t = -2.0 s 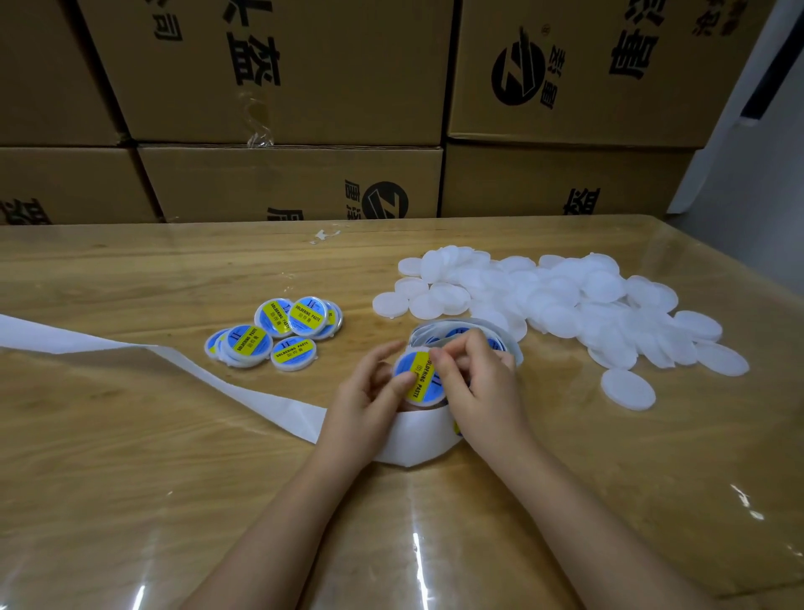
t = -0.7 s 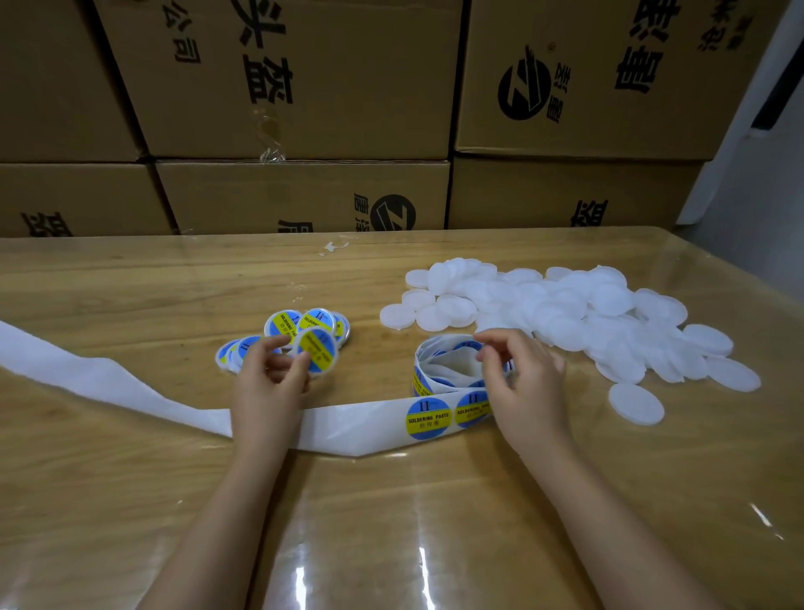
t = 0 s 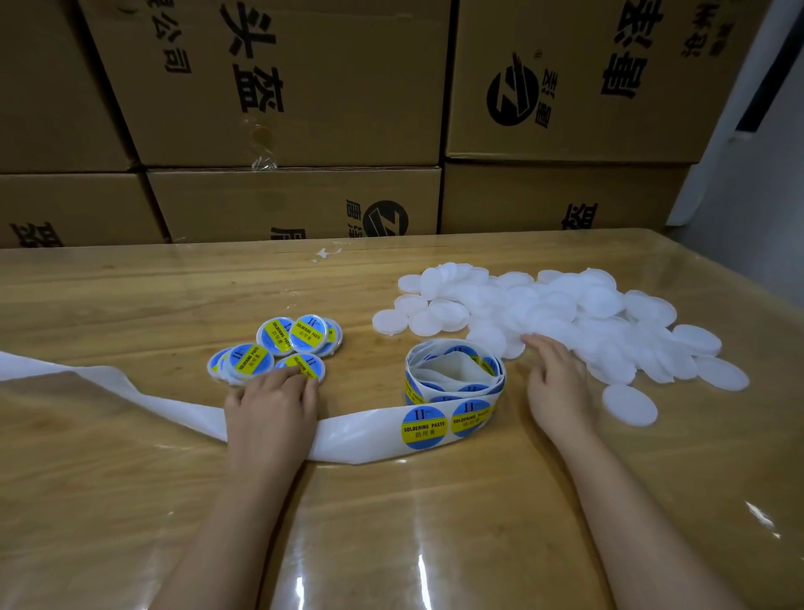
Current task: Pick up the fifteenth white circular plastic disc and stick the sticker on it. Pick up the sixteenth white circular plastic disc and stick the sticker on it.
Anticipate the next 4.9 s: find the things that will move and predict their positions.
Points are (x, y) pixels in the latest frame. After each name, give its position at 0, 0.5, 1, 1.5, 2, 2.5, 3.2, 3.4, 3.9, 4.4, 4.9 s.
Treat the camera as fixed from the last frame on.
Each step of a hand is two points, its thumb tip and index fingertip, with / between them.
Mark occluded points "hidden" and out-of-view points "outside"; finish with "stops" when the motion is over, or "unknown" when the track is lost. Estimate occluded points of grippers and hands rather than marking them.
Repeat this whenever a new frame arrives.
white plastic disc: hidden hidden hidden hidden hidden (525, 339) (374, 357) (374, 361) (367, 365) (402, 366) (378, 354)
round blue-yellow sticker: (423, 426) (423, 426) (423, 426) (423, 426) (423, 426) (423, 426) (415, 434) (417, 433) (414, 431) (412, 422) (401, 427)
left hand: (303, 387)/(303, 404) (417, 405)/(416, 403) (416, 415)/(423, 427) (409, 411)/(422, 417) (408, 412)/(423, 416) (411, 412)/(420, 412) (365, 363)/(387, 374) (358, 359)/(381, 381) (349, 357)/(377, 373) (388, 379)/(396, 376) (368, 371)/(364, 377)
right hand: (544, 370)/(525, 335) (511, 360)/(502, 342) (504, 364)/(499, 347) (502, 375)/(484, 350) (498, 373)/(480, 349) (527, 345)/(532, 322) (421, 389)/(411, 388) (428, 407)/(422, 399) (418, 409)/(426, 415) (418, 403)/(428, 406) (424, 405)/(428, 411)

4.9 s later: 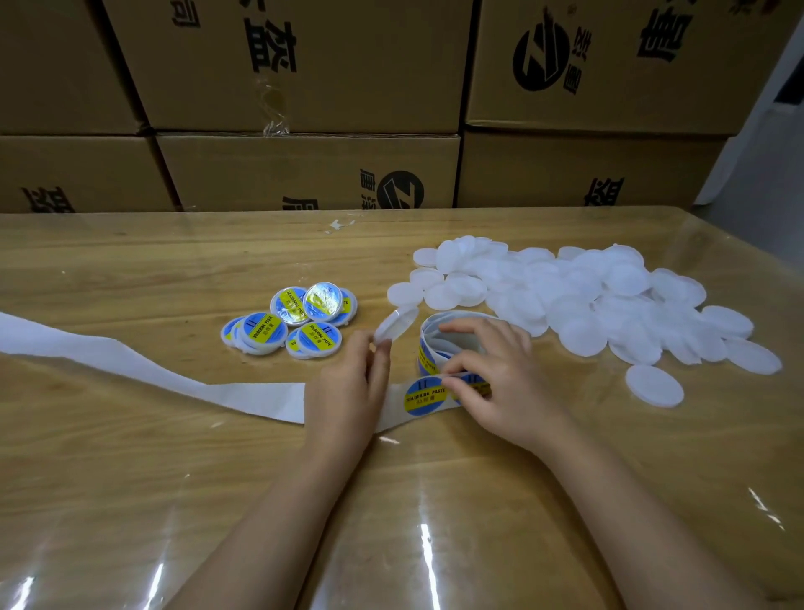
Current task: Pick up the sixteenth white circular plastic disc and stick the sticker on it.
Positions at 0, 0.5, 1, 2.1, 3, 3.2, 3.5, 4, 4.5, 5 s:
white plastic disc: (396, 325) (408, 328) (415, 331) (394, 326) (406, 328) (408, 333) (396, 332) (394, 332) (420, 339) (422, 341)
round blue-yellow sticker: (425, 396) (414, 409) (402, 427) (424, 388) (456, 323) (453, 325) (445, 329) (448, 330) (445, 334) (442, 341)
sticker roll with trailing white backing strip: (469, 348) (460, 347) (450, 345) (444, 344) (455, 363) stops
left hand: (385, 342)/(381, 348) (398, 349)/(390, 355) (404, 353)/(397, 356) (388, 344)/(389, 353) (406, 358)/(411, 328) (396, 342)/(406, 321) (395, 350)/(408, 335) (392, 339)/(399, 332) (407, 354)/(413, 344) (406, 350)/(416, 350)
right hand: (442, 378)/(446, 384) (417, 389)/(416, 393) (401, 400)/(396, 399) (429, 361)/(424, 352) (474, 322)/(471, 306) (472, 325)/(468, 310) (464, 330)/(459, 314) (466, 328)/(462, 313) (463, 330)/(456, 316) (458, 332)/(448, 320)

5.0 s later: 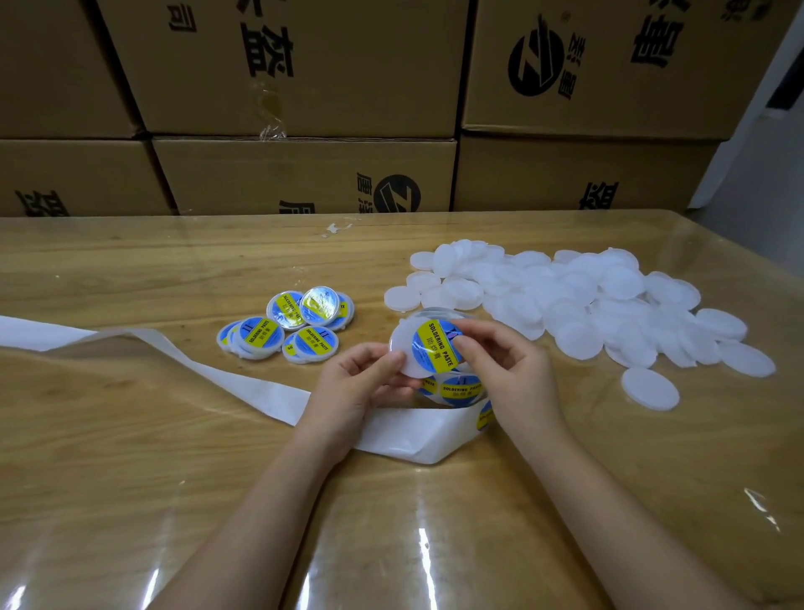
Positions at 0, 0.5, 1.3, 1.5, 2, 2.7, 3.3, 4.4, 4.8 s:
white plastic disc: (418, 346) (420, 350) (425, 354) (427, 355) (430, 359) (428, 351) (421, 356) (429, 393) (426, 382)
round blue-yellow sticker: (438, 346) (432, 350) (427, 356) (429, 357) (433, 361) (430, 351) (421, 356) (430, 393) (426, 382)
left hand: (402, 354)/(413, 355) (404, 357)/(414, 360) (412, 363)/(419, 365) (414, 362)/(421, 366) (420, 370)/(419, 373) (417, 363)/(422, 368) (407, 354)/(409, 372) (408, 374)/(413, 400) (403, 350)/(400, 387)
right hand: (455, 336)/(445, 325) (448, 341)/(442, 329) (445, 346)/(437, 334) (444, 345)/(434, 335) (445, 350)/(439, 338) (417, 367)/(428, 323) (446, 342)/(428, 329) (401, 371)/(438, 369) (394, 399)/(408, 353)

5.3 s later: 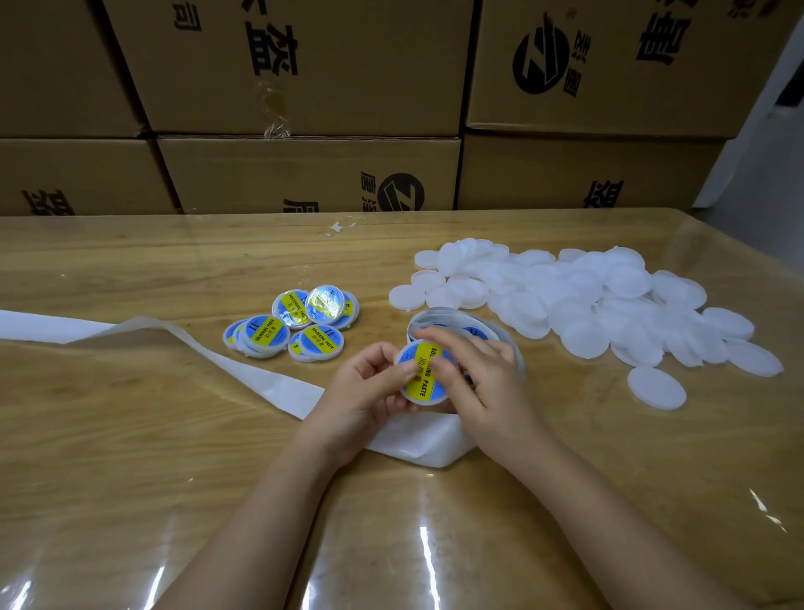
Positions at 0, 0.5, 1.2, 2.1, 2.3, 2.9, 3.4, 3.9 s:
white plastic disc: (425, 372) (426, 364) (416, 370) (410, 385) (415, 393) (438, 366) (315, 334) (342, 347)
round blue-yellow sticker: (425, 372) (426, 364) (416, 370) (410, 385) (415, 393) (438, 366) (315, 334) (342, 347)
left hand: (415, 368)/(409, 374) (418, 358)/(414, 379) (412, 352)/(421, 372) (396, 340)/(423, 377) (402, 344)/(426, 381) (428, 369)/(441, 357) (313, 341)/(295, 316) (326, 357)/(330, 340)
right hand: (431, 351)/(410, 332) (405, 379)/(416, 315) (422, 367)/(415, 329) (431, 361)/(406, 340) (415, 369)/(414, 359) (463, 339)/(450, 341) (526, 324)/(512, 320) (565, 326)/(546, 314)

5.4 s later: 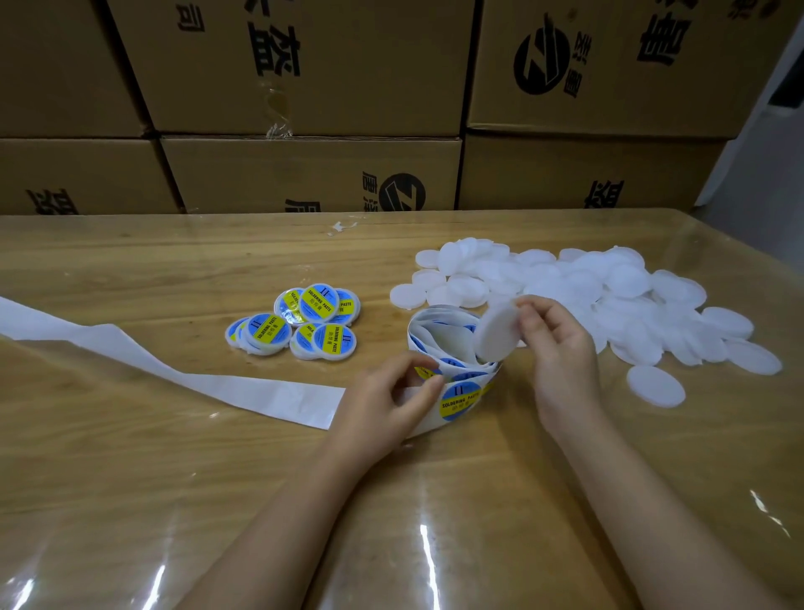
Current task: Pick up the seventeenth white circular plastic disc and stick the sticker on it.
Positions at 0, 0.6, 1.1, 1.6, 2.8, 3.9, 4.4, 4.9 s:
white plastic disc: (499, 331) (413, 357) (389, 350) (400, 338) (413, 355) (397, 328) (412, 339) (427, 346)
round blue-yellow sticker: (459, 400) (459, 400) (423, 393) (408, 404) (399, 424) (449, 328) (455, 329) (440, 344)
sticker roll with trailing white backing strip: (454, 350) (462, 350) (482, 350) (481, 352) (473, 350) (471, 368) stops
left hand: (442, 378)/(443, 371) (406, 355)/(395, 386) (390, 347)/(363, 380) (397, 332)/(368, 360) (418, 352)/(401, 381) (396, 349)/(404, 349) (399, 354)/(410, 343) (414, 364)/(422, 354)
right hand: (521, 308)/(512, 304) (460, 356)/(448, 337) (446, 380)/(445, 353) (433, 376)/(435, 386) (416, 397)/(384, 399) (471, 331)/(468, 322) (476, 328)/(469, 318) (457, 337)/(453, 329)

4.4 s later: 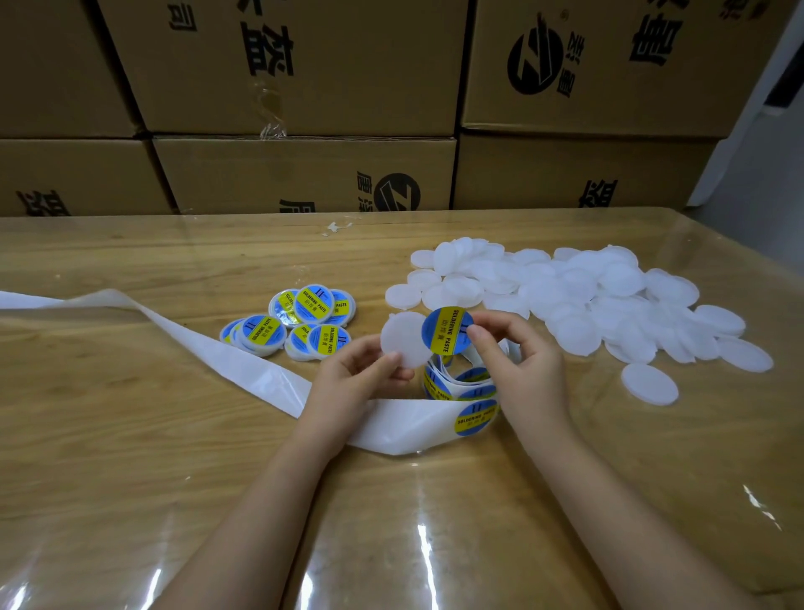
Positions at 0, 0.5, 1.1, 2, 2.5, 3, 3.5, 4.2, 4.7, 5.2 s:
white plastic disc: (407, 340) (422, 347) (423, 350) (425, 352) (426, 355) (429, 355) (426, 354) (429, 375) (426, 373) (438, 391)
round blue-yellow sticker: (448, 331) (432, 346) (429, 350) (428, 354) (428, 356) (433, 356) (429, 355) (431, 374) (428, 372) (440, 391)
left hand: (394, 356)/(405, 344) (409, 365)/(417, 355) (410, 368)/(419, 355) (413, 370)/(422, 356) (415, 369)/(429, 356) (422, 371)/(429, 362) (412, 365)/(424, 363) (409, 373)/(404, 384) (402, 364)/(401, 379) (415, 373)/(419, 392)
right hand: (471, 328)/(464, 319) (452, 338)/(448, 330) (448, 342)/(442, 335) (445, 345)/(443, 341) (448, 346)/(445, 342) (448, 346)/(450, 336) (438, 342)/(449, 326) (404, 371)/(438, 353) (445, 339)/(437, 350) (414, 352)/(431, 346)

